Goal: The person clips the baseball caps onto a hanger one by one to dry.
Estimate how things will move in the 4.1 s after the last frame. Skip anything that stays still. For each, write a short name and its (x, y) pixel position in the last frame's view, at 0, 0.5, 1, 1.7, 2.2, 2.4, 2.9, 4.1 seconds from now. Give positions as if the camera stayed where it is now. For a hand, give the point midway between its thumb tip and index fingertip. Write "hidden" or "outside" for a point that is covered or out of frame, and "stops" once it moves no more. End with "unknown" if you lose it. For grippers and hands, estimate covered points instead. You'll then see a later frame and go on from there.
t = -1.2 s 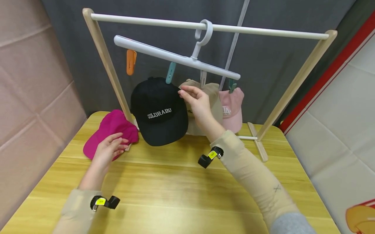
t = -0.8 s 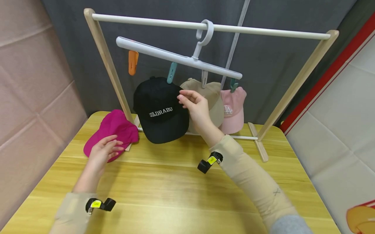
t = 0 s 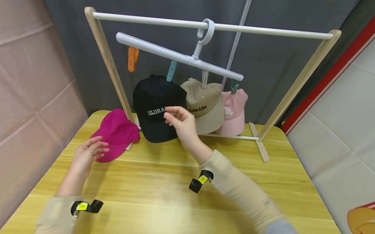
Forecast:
left hand: (98, 140) (92, 139) (88, 138) (79, 139) (82, 147) (81, 150) (80, 154) (79, 163)
right hand: (164, 112) (156, 124) (149, 136) (142, 152) (143, 160) (142, 163) (138, 165) (136, 168)

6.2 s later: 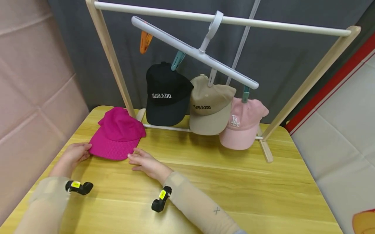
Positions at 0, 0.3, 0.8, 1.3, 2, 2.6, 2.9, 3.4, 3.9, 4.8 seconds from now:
magenta baseball cap: (117, 133) (115, 136) (115, 138) (113, 141) (116, 143) (120, 148) (123, 150) (125, 150) (129, 148) (130, 147)
left hand: (91, 146) (87, 150) (88, 153) (86, 157) (90, 160) (93, 163) (95, 163) (96, 163) (101, 160) (101, 158)
right hand: (129, 153) (128, 155) (130, 156) (131, 158) (137, 157) (136, 163) (139, 161) (142, 161) (146, 156) (150, 154)

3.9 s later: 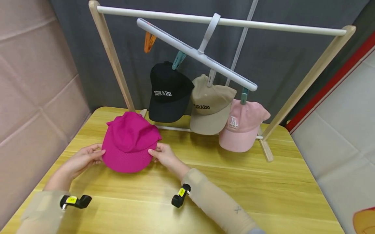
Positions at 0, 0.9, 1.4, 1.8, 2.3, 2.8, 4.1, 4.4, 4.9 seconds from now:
magenta baseball cap: (130, 142) (130, 141) (132, 140) (135, 138) (137, 133) (138, 129) (140, 115) (141, 113) (141, 110)
left hand: (103, 152) (104, 150) (105, 149) (107, 149) (109, 144) (110, 139) (113, 125) (115, 122) (116, 121)
right hand: (146, 151) (148, 148) (151, 147) (155, 145) (158, 140) (160, 135) (161, 117) (161, 114) (162, 109)

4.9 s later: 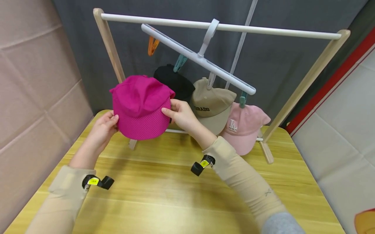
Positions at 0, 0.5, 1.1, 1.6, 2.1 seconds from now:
right hand: (161, 108) (160, 105) (166, 98) (170, 81) (164, 71)

